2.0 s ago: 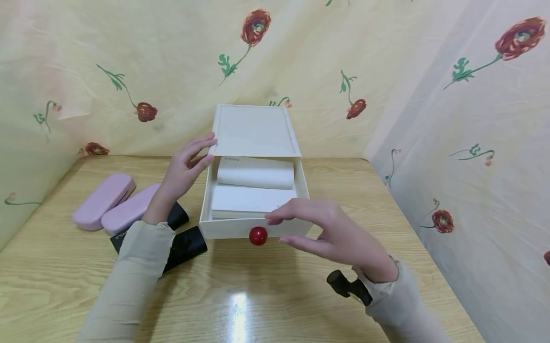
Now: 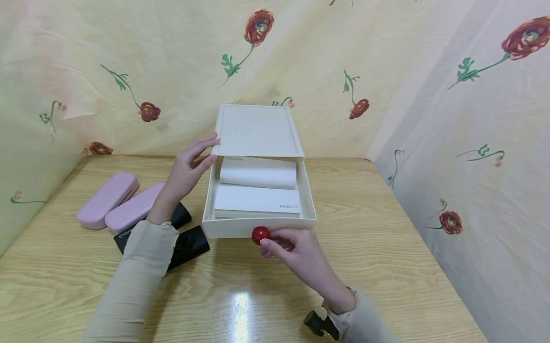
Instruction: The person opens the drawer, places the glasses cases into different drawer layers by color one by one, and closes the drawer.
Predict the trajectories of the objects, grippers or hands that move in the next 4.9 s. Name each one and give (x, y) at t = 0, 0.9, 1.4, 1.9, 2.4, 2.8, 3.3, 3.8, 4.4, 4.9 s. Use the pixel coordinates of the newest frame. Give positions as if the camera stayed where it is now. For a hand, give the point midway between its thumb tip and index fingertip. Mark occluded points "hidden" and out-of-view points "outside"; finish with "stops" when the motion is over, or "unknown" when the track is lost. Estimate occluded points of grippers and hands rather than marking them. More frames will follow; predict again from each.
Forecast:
white drawer with red knob: (260, 225) (259, 220) (259, 212) (260, 201) (259, 191) (259, 186) (258, 178) (259, 174) (258, 170) (258, 168)
right hand: (269, 244) (266, 236) (266, 228) (267, 215) (267, 204) (267, 198) (266, 189) (266, 185) (266, 179) (266, 176)

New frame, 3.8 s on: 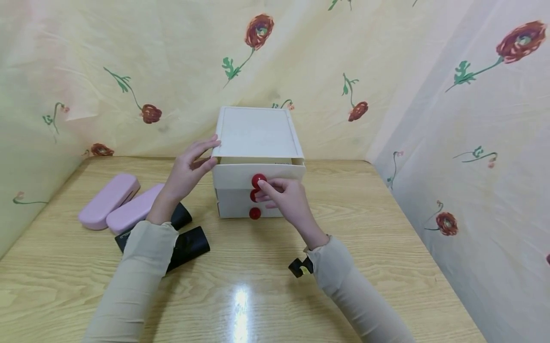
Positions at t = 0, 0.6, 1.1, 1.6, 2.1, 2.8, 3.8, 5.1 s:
left hand: (227, 150) (228, 152) (228, 152) (229, 152) (229, 152) (229, 151) (222, 156) (227, 184)
right hand: (266, 186) (266, 180) (266, 177) (266, 177) (266, 176) (274, 179) (302, 150) (300, 153)

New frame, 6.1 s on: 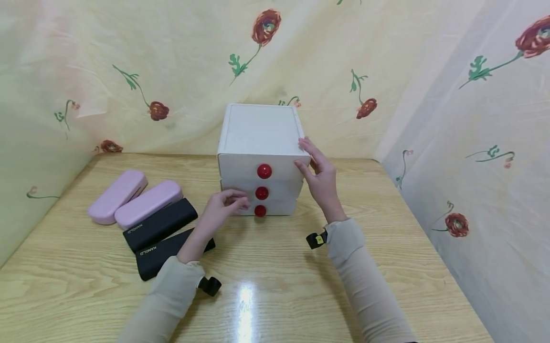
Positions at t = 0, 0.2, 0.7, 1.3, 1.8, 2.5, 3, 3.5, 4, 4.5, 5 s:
white drawer with red knob: (261, 191) (261, 191) (261, 191) (262, 190) (263, 191) (262, 195) (262, 202) (262, 209) (262, 214) (262, 220) (262, 224)
left hand: (256, 198) (260, 199) (269, 199) (274, 198) (275, 196) (275, 200) (275, 209) (276, 218) (275, 224) (275, 230) (275, 236)

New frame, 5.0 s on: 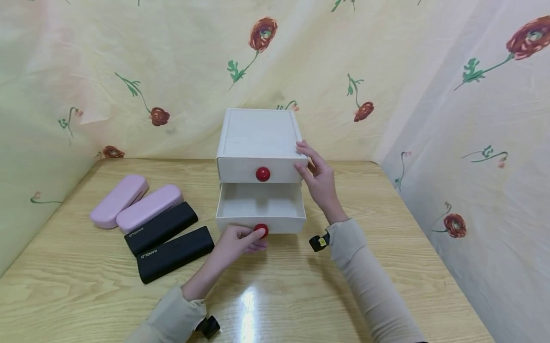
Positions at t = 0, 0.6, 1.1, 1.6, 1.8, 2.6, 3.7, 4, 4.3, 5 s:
white drawer with red knob: (261, 226) (262, 231) (261, 235) (262, 239) (262, 240) (263, 246) stops
left hand: (273, 237) (274, 242) (274, 246) (275, 251) (275, 251) (277, 258) (270, 262) (259, 261) (250, 261) (233, 265)

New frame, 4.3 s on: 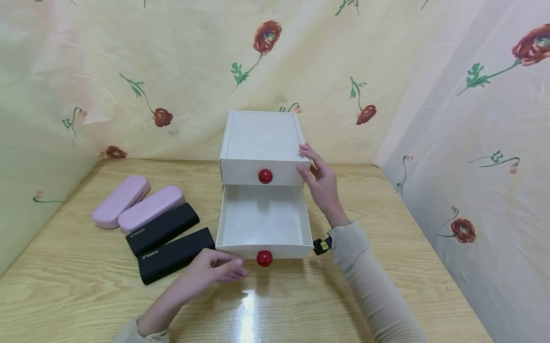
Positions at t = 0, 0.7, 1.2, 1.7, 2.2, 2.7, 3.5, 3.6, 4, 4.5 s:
left hand: (252, 264) (234, 267) (218, 259) (208, 251) (203, 247) (202, 250) (196, 254) (195, 254) stops

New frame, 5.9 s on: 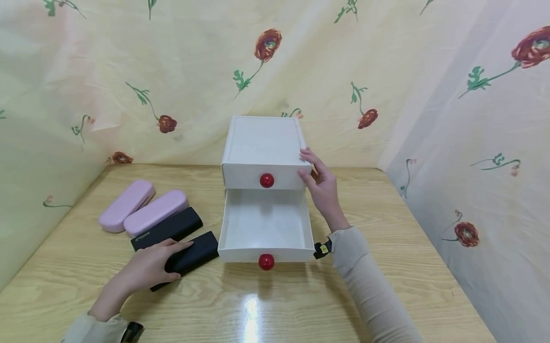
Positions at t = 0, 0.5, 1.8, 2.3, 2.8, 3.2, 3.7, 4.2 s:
black glasses case: (180, 259) (175, 256) (170, 226) (194, 218) (217, 215) (234, 212) (251, 210) (258, 212)
left hand: (196, 262) (188, 258) (182, 226) (208, 220) (232, 217) (245, 216) (262, 214) (268, 215)

